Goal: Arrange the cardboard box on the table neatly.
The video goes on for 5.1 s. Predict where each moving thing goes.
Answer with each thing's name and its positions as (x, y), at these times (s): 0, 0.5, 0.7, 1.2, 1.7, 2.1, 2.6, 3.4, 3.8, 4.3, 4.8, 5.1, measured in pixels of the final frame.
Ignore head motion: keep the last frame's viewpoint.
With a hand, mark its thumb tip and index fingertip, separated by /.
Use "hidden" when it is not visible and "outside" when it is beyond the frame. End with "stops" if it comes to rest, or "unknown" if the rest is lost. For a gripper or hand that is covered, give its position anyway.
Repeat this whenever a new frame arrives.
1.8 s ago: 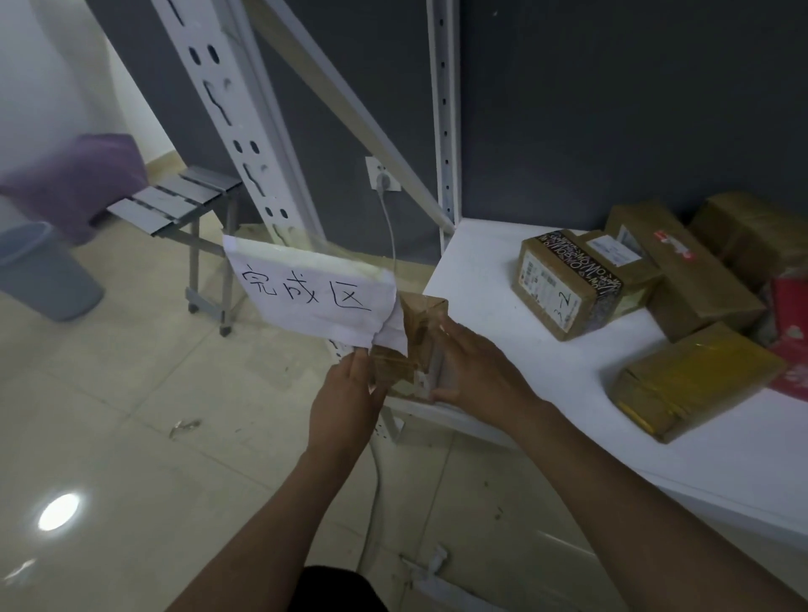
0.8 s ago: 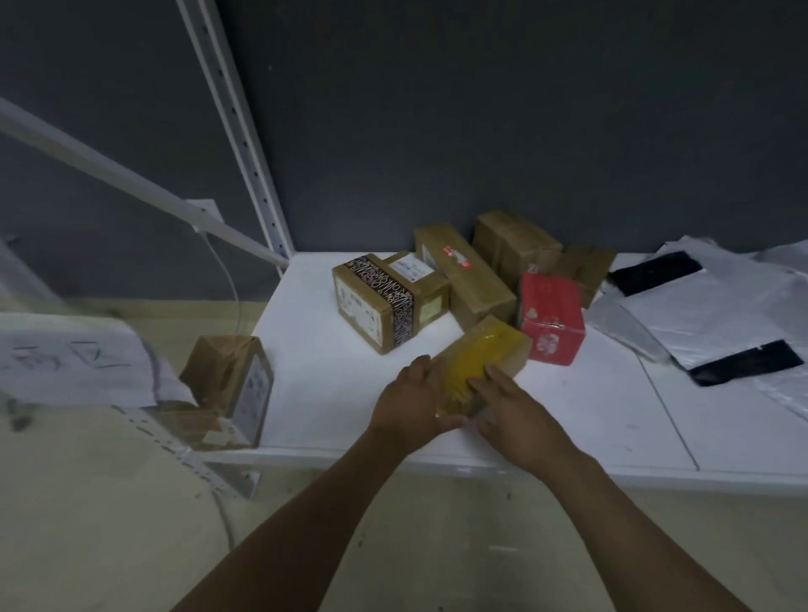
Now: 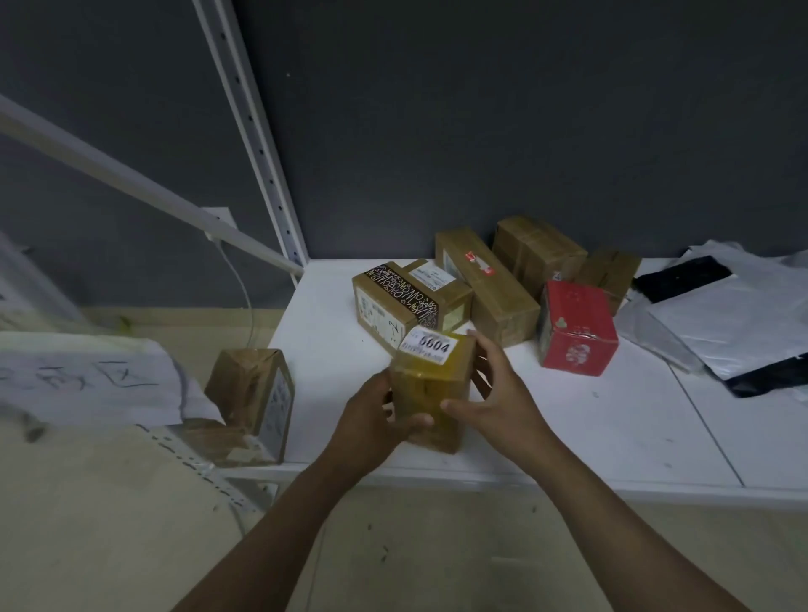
yellow-taped box labelled 5604: (432, 385) (418, 377) (406, 391) (359, 404) (310, 403) (298, 403) (302, 389) stops
cardboard box with black patterned tape: (394, 307) (394, 307) (394, 307) (394, 307) (394, 307) (394, 307) (394, 307) (394, 314) (388, 323) (437, 362) (439, 356) (430, 386)
left hand: (440, 418)/(421, 371) (393, 394)/(391, 350) (379, 396)/(377, 356) (315, 448)/(317, 388) (266, 459)/(255, 379) (244, 457)/(257, 382) (329, 404)/(319, 355) (436, 336)/(420, 298) (417, 325)/(366, 303) (422, 408)/(399, 334) (424, 377)/(394, 318) (397, 415)/(397, 347)
right hand: (437, 405)/(462, 333) (419, 391)/(433, 356) (400, 404)/(418, 379) (362, 461)/(357, 394) (306, 451)/(308, 393) (289, 454)/(286, 406) (364, 412)/(365, 362) (456, 364)/(456, 327) (444, 367)/(449, 332) (467, 356)/(466, 334) (468, 355)/(476, 334) (441, 415)/(446, 350)

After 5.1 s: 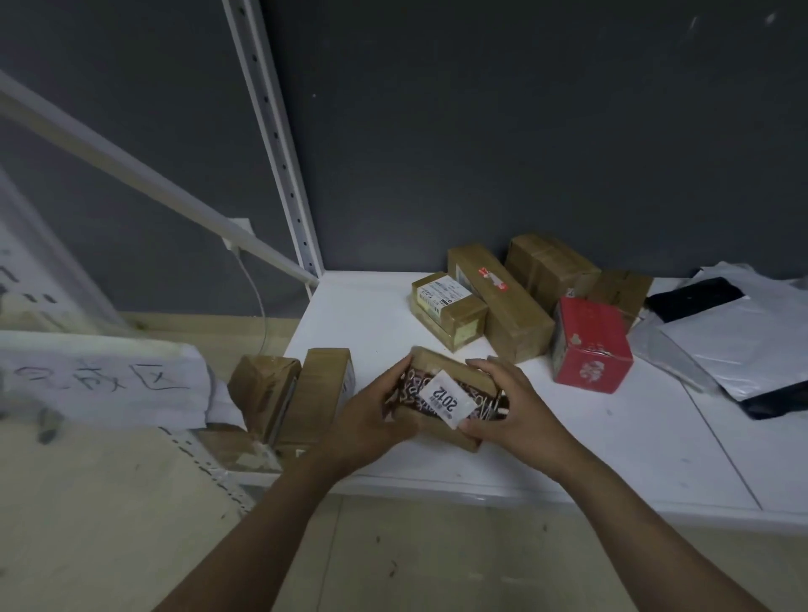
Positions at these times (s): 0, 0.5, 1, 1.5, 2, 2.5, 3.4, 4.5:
cardboard box with black patterned tape: (447, 397) (428, 411) (390, 415) (378, 414) (376, 413) (375, 402) stops
small cardboard box with white labels: (448, 309) (448, 309) (448, 309) (448, 309) (448, 309) (448, 309) (449, 320) (486, 393)
left hand: (416, 425)/(417, 358) (378, 439)/(385, 383) (292, 498)/(316, 411) (310, 472)/(305, 379) (308, 471)/(305, 385) (407, 377)/(395, 328) (491, 326)/(451, 298) (482, 402)/(451, 322)
right hand: (460, 427)/(465, 362) (441, 464)/(433, 400) (400, 464)/(390, 406) (388, 463)/(377, 404) (381, 461)/(372, 405) (479, 391)/(481, 359) (531, 345)/(526, 314) (516, 402)/(509, 333)

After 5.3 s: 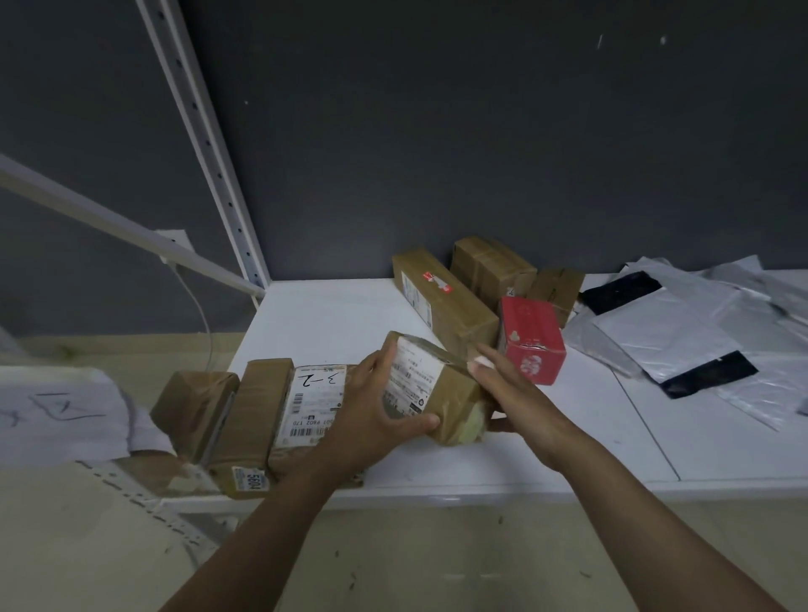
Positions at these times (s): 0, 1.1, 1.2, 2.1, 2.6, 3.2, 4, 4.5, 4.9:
small cardboard box with white labels: (433, 390) (393, 422) (391, 421) (394, 414) stops
red box: (532, 338) (532, 338) (532, 338) (527, 334) (532, 331) (526, 357) (495, 405) (474, 416) (459, 418)
left hand: (441, 420)/(390, 332) (344, 475)/(349, 387) (351, 477)/(349, 387) (469, 366)/(463, 333) (514, 328)/(511, 317) (529, 357)/(510, 324) (482, 436)/(476, 371) (423, 433)/(397, 374) (419, 435)/(391, 386)
right hand: (471, 358)/(464, 341) (399, 464)/(391, 409) (397, 464)/(390, 410) (503, 339)/(526, 314) (549, 339)/(562, 309) (538, 397)/(564, 319) (504, 433)/(504, 371) (491, 459)/(477, 405) (472, 457)/(458, 406)

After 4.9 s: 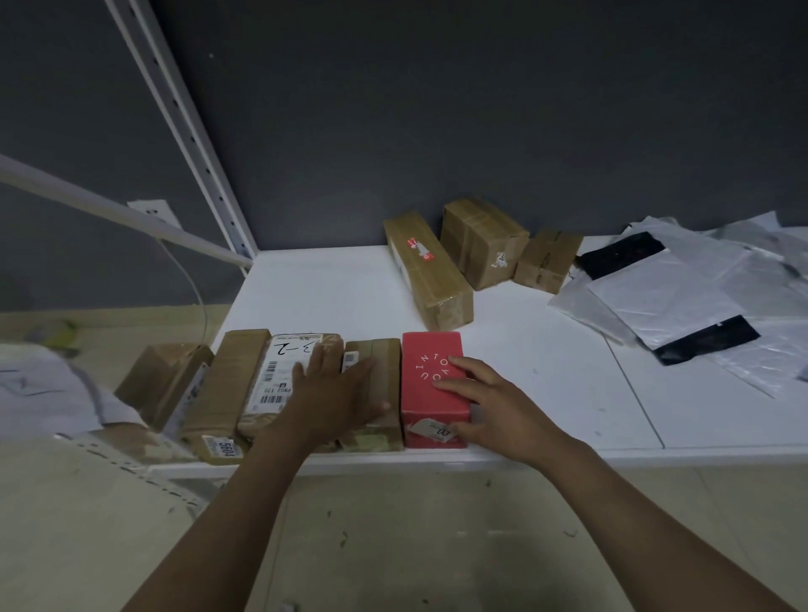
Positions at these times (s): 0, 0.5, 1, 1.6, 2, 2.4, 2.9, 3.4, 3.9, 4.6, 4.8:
long cardboard box with red sticker: (428, 269) (428, 269) (426, 265) (436, 260) (485, 271) (531, 279) (539, 339) (503, 356) (489, 352) (500, 344) (500, 344)
left hand: (393, 406)/(368, 357) (390, 350)/(365, 312) (391, 319)/(379, 290) (385, 230)/(339, 211) (481, 273)/(407, 210) (539, 326)/(509, 228) (552, 397)/(528, 309) (470, 400)/(458, 343) (464, 402)/(452, 345) (514, 292)/(497, 268) (534, 279)/(516, 260)
right hand: (447, 427)/(434, 377) (449, 308)/(452, 300) (438, 287)/(455, 257) (511, 335)/(516, 258) (515, 304)/(549, 227) (589, 264)/(574, 233) (547, 385)/(557, 313) (526, 437)/(503, 370) (520, 437)/(496, 371) (586, 321)/(575, 296) (621, 289)/(610, 274)

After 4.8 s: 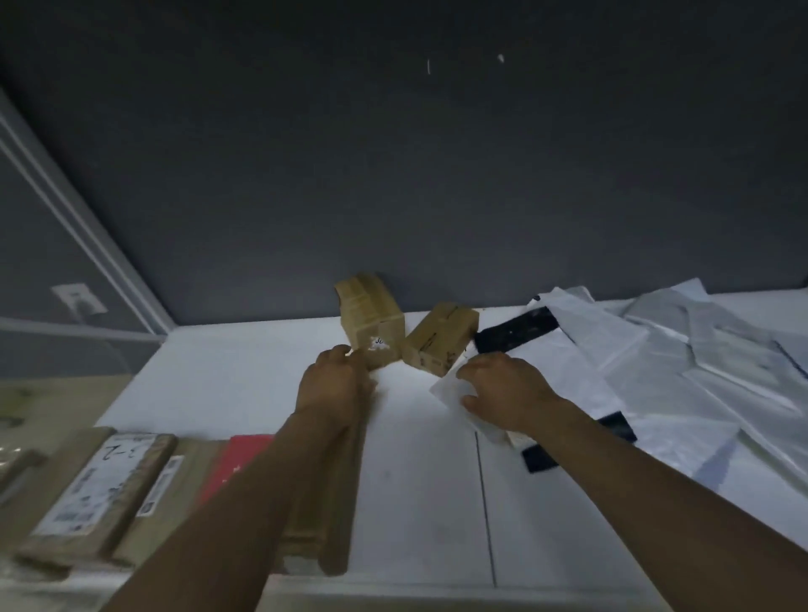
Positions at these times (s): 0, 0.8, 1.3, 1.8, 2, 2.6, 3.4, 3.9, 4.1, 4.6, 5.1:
bulky taped cardboard box: (370, 317) (370, 303) (401, 284) (467, 394) (459, 424) (431, 436) (436, 475) (393, 489) (378, 490) (387, 490) (387, 490)
left hand: (373, 376)/(365, 352) (399, 312)/(371, 295) (413, 313)/(369, 287) (407, 369)/(423, 373) (409, 382)/(431, 390) (412, 502)/(393, 419) (407, 496)/(417, 448) (339, 539)/(338, 436) (334, 547)/(342, 436) (382, 439)/(376, 384) (388, 416)/(383, 380)
right hand: (456, 390)/(459, 368) (488, 388)/(485, 356) (462, 369)/(456, 351) (512, 387)/(479, 401) (515, 402)/(475, 425) (447, 520)/(478, 410) (443, 527)/(447, 438) (405, 558)/(391, 484) (388, 561)/(376, 478) (414, 461)/(414, 421) (434, 370)/(427, 335)

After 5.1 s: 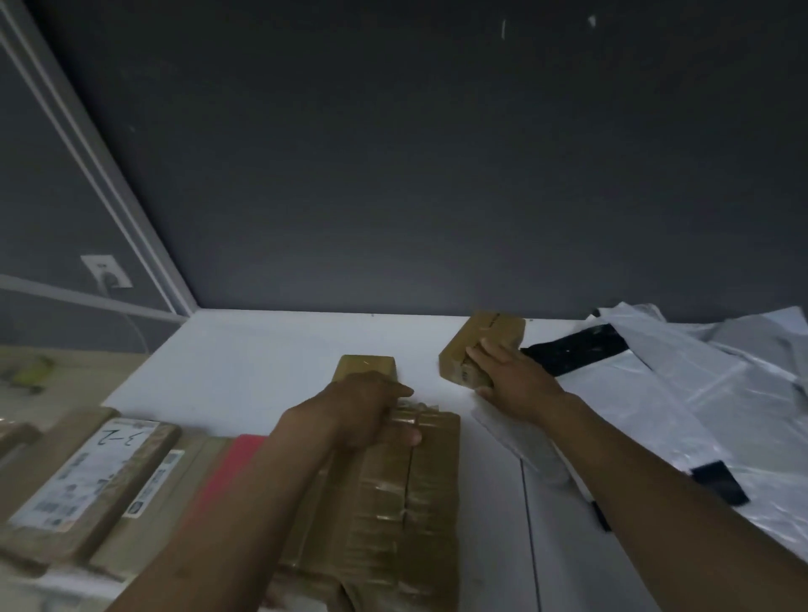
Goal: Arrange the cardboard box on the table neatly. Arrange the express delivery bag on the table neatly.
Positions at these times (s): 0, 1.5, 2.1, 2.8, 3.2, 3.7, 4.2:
small flat cardboard box with black print: (481, 347) (474, 368) (506, 444) (536, 546) (506, 540) (492, 544) (488, 538)
left hand: (421, 432)/(417, 389) (476, 401)/(408, 325) (485, 505)/(466, 412) (476, 570)/(475, 478) (448, 578)/(428, 451) (437, 570)/(424, 448) (458, 440)/(469, 403)
right hand: (476, 384)/(470, 342) (504, 440)/(531, 355) (531, 505)/(573, 385) (537, 610)/(519, 532) outside/(502, 503) outside/(481, 513) (505, 564)/(517, 489)

